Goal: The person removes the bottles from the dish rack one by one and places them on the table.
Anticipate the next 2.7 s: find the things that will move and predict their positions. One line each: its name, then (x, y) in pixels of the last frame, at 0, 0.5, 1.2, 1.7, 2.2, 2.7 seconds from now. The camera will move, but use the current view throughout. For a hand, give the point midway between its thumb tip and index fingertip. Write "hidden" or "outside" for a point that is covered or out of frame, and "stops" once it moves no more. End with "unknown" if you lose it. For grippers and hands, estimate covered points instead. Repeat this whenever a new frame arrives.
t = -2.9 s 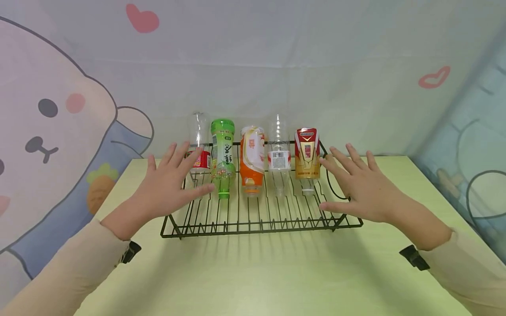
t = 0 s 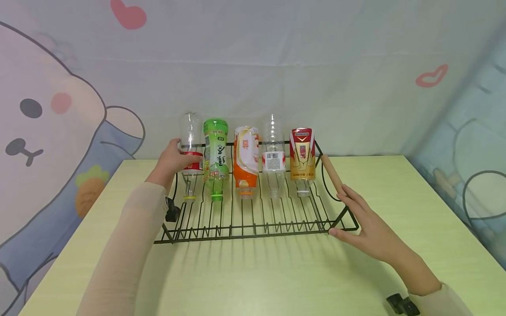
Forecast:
clear cola bottle with red label: (191, 157) (192, 155) (197, 149) (210, 152) (225, 162) (241, 171)
left hand: (193, 148) (194, 146) (201, 138) (215, 142) (228, 152) (245, 161)

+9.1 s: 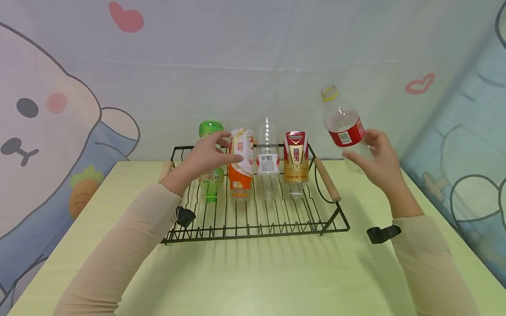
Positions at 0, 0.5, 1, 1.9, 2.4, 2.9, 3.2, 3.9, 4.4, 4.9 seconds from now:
clear cola bottle with red label: hidden (361, 126) (360, 138) (350, 152) (349, 155) stops
green tea bottle: (211, 161) (211, 161) (211, 161) (211, 160) (212, 161) (212, 161) (212, 160) (211, 160) (210, 156) (211, 148)

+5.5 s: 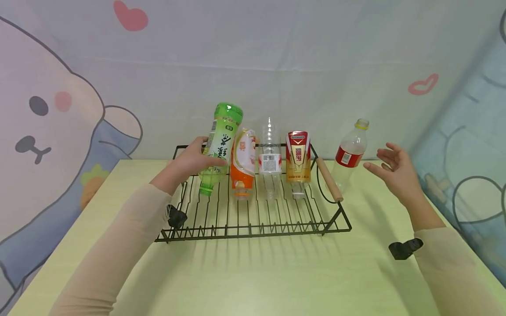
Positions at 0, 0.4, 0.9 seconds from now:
green tea bottle: (218, 148) (228, 153) (241, 163)
left hand: (219, 151) (227, 155) (235, 163)
right hand: (367, 152) (361, 149) (341, 150)

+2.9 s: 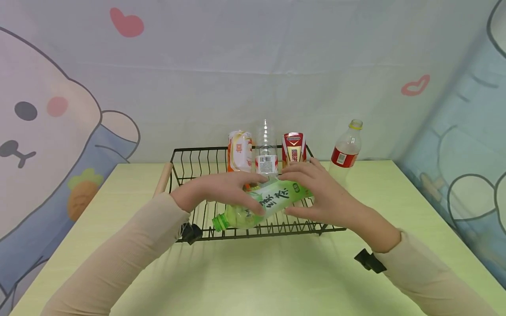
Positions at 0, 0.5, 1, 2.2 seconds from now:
green tea bottle: hidden (267, 205) (271, 207) (317, 181)

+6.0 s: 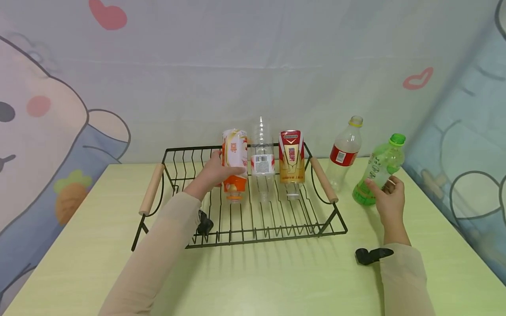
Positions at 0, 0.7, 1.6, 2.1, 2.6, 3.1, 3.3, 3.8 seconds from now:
orange and white bottle: (235, 165) (235, 165) (233, 162) (237, 158) (239, 156) (245, 157) (250, 159) (255, 168)
left hand: (233, 160) (235, 164) (235, 162) (237, 159) (239, 157) (244, 154) (248, 157) (255, 166)
right hand: (371, 174) (371, 175) (378, 172) (393, 167) (407, 162) (401, 154) (386, 153) (354, 160)

